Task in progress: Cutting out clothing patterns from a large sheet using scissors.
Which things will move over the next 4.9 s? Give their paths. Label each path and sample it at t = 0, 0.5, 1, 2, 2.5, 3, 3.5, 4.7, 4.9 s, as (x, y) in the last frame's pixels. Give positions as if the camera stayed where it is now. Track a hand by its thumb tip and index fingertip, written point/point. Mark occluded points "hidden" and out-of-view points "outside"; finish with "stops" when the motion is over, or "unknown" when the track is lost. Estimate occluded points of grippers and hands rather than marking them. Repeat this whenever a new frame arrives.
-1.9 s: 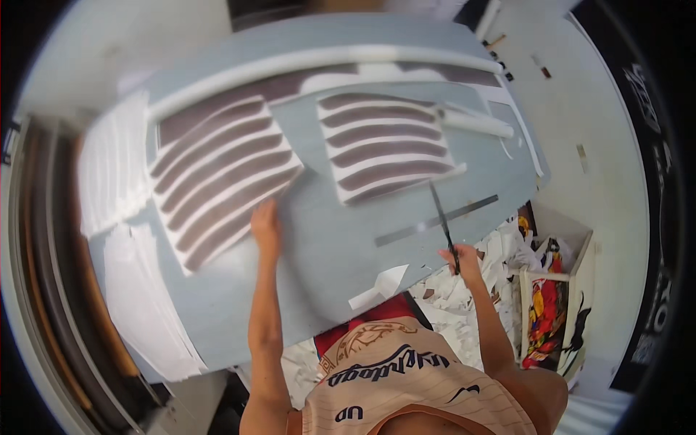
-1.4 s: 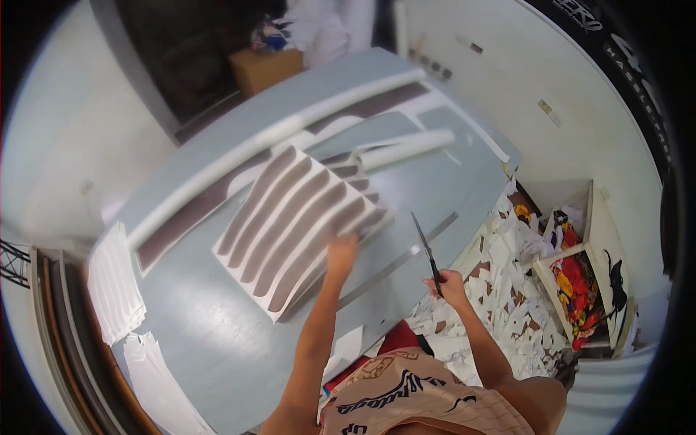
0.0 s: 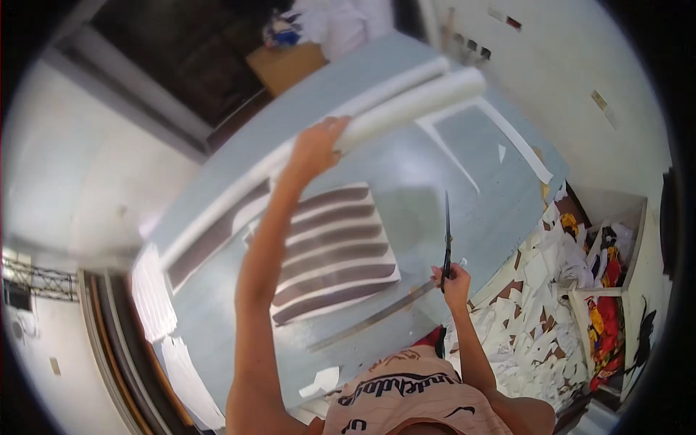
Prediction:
black-handled scissors: (448, 247) (424, 301) (420, 309) (422, 300) (368, 334) (282, 362) hidden (283, 360) (283, 360)
paper sheet with curved brown stripes: hidden hidden hidden hidden (234, 256) (180, 315) (133, 314) (162, 302) (160, 304)
small curled striped paper sheet: (391, 114) (319, 248) (326, 255) (318, 249) hidden hidden hidden hidden hidden
left hand: (338, 152)/(343, 124) (311, 269)/(310, 254) (330, 286)/(324, 266) (324, 289)/(325, 284) (170, 289)/(166, 280) (130, 323)/(129, 317) (90, 335)/(87, 326) (149, 321)/(144, 321) (145, 316)/(139, 316)
right hand: (436, 269)/(440, 274) (409, 325)/(416, 328) (404, 338)/(413, 340) (410, 328)/(418, 331) (355, 358)/(362, 360) (287, 379)/(295, 374) (151, 297)/(157, 299) (176, 310)/(177, 294) (176, 314)/(171, 301)

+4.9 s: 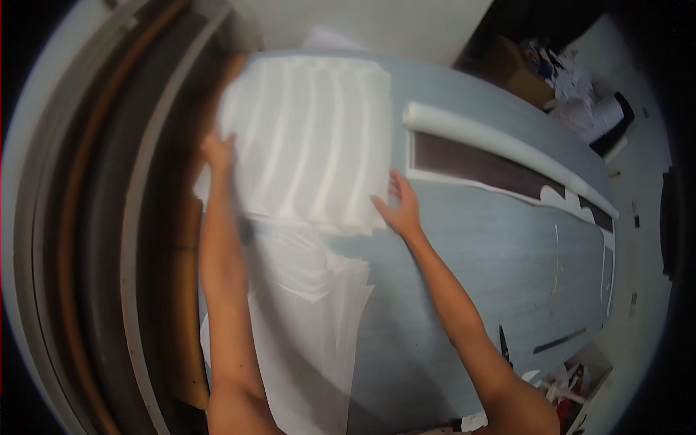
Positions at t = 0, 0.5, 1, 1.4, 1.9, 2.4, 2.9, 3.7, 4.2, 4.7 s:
black-handled scissors: (505, 348) (505, 348) (505, 348) (505, 348) (503, 364) (595, 327) (609, 272) (598, 269) (605, 316) (605, 326)
paper sheet with curved brown stripes: (309, 144) (329, 131) stops
large paper roll printed with brown jersey panels: (549, 179) (549, 179) (549, 179) (549, 179) (549, 179) (549, 179) (549, 179) (538, 201) (553, 283) (560, 315)
left hand: (232, 135)/(215, 124) (412, 262)/(397, 239) (475, 330)/(467, 318) (543, 332)/(542, 319) (550, 333)/(545, 323) (542, 353)/(548, 341) (548, 333)/(542, 330) (531, 220)/(533, 225) (541, 329)/(539, 331) (522, 358)/(519, 359)
right hand: (376, 197)/(395, 168) (382, 199)/(399, 182) (491, 352)/(501, 337) (488, 376)/(499, 364) (498, 371)/(499, 370) (587, 336)/(586, 337) (603, 273)/(602, 278) (594, 267)/(592, 266) (598, 317)/(596, 320) (599, 329)/(600, 327)

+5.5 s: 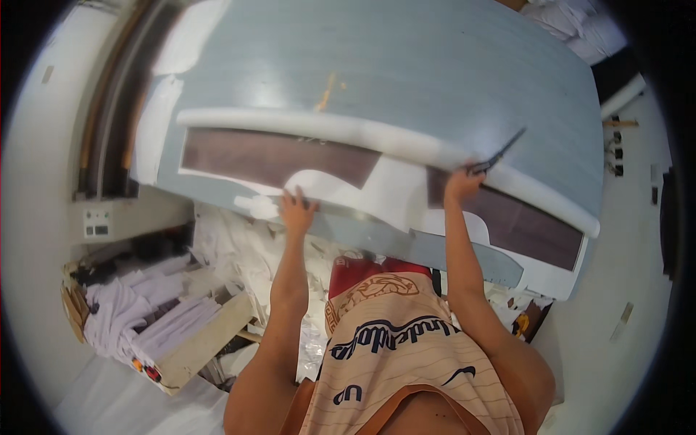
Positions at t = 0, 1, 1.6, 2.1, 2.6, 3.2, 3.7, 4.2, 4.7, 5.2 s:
black-handled scissors: (495, 158) (491, 75) (400, 227) (440, 312) (451, 341) (430, 361) (432, 360) (452, 359) (549, 341) (579, 305)
long metal ruler: hidden hidden hidden (372, 246) (395, 239) (389, 282) (445, 172) (424, 181) stops
large paper roll printed with brown jersey panels: (397, 179) (404, 136) (412, 141) stops
left hand: (317, 202)/(298, 185) (315, 205)/(299, 197) (275, 225)/(267, 222) (342, 233)/(344, 221) (342, 252)/(344, 243) (323, 284)/(324, 275) (389, 169)/(386, 152) (448, 239)/(452, 229) (542, 318)/(535, 322) (570, 302)/(567, 306)
right hand: (470, 156)/(475, 167) (476, 90)/(478, 100) (391, 246)/(399, 251) (426, 315)/(422, 319) (439, 343)/(431, 347) (425, 360)/(418, 360) (424, 358)/(416, 360) (441, 359)/(434, 364) (542, 350)/(540, 356) (579, 318)/(580, 321)

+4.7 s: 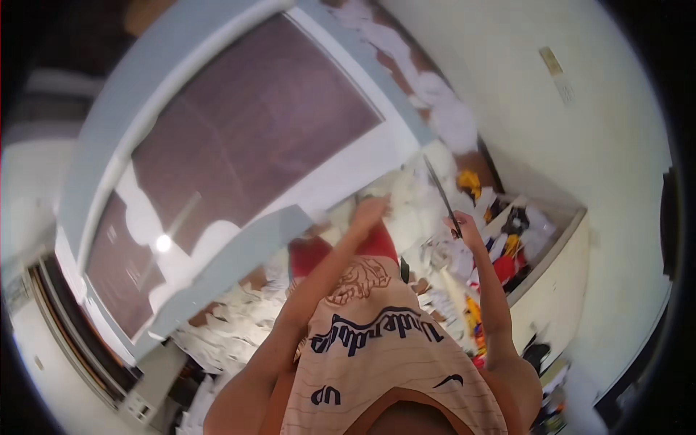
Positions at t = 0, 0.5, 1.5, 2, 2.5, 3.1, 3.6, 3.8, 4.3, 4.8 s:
black-handled scissors: (445, 200) (442, 121) (416, 105) (390, 118) (354, 140) (302, 180) (281, 211) (308, 166) outside outside
large paper roll printed with brown jersey panels: (150, 226) (150, 226) (150, 226) (150, 226) (150, 226) (150, 226) (150, 226) (150, 226) (173, 131) (163, 119)
white paper offcut: (364, 163) (364, 163) (367, 155) (365, 162) (363, 164) (353, 171) (345, 168) (334, 185) hidden hidden
left hand: (387, 195)/(389, 207) (418, 136)/(426, 142) (396, 125)/(404, 126) (399, 128)/(405, 126) (397, 124)/(405, 124) (398, 122)/(408, 121) (397, 122)/(406, 123) (397, 167)/(400, 163) (390, 181)/(389, 195) (354, 118)/(350, 130)
right hand: (445, 219)/(451, 226) (460, 133)/(469, 133) (429, 109)/(432, 105) (397, 124)/(403, 115) (359, 149)/(367, 134) (305, 191)/(315, 172) (294, 208)/(291, 197) (334, 162)/(333, 142) (286, 4)/outside outside

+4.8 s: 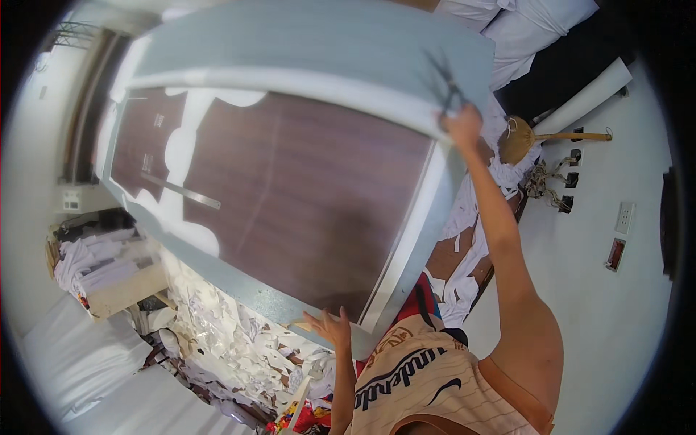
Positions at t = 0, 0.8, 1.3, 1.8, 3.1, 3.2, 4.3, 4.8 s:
black-handled scissors: (449, 91) (455, 179) (398, 288) (309, 254) (230, 275) (232, 273) (230, 239) (235, 234)
large paper roll printed with brown jersey panels: (228, 158) (165, 205) stops
left hand: (339, 307)/(328, 309) (336, 314)/(339, 316) (314, 304)/(325, 299) (260, 342)/(267, 341) (223, 250)/(226, 256) (223, 250)/(226, 256) (215, 248)/(221, 249) (214, 247)/(220, 250)
right hand: (436, 114)/(461, 112) (446, 190)/(455, 199) (397, 309)/(410, 307) (309, 272)/(328, 267) (227, 289)/(232, 295) (232, 287)/(234, 292) (233, 260)/(234, 260) (235, 246)/(241, 246)

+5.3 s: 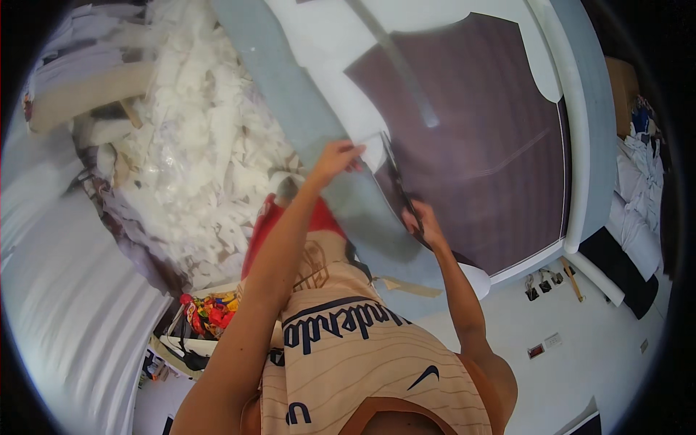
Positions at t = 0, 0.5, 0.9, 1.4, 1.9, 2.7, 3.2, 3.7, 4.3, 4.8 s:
black-handled scissors: (401, 190) (398, 186) (401, 163) (385, 127) (334, 79) (309, 44) outside outside outside outside
left hand: (364, 149)/(363, 154) (363, 149)/(362, 155) (363, 149)/(365, 153) (364, 150)/(365, 155) (291, 93)/(287, 105) (290, 25)/(288, 33) (292, 26)/(292, 34) outside/(267, 9) outside outside
right hand: (402, 214)/(408, 218) (395, 205)/(402, 211) (398, 184)/(412, 191) (375, 136)/(393, 145) (329, 95)/(340, 109) (296, 55)/(310, 69) (300, 9)/(312, 20) outside outside outside

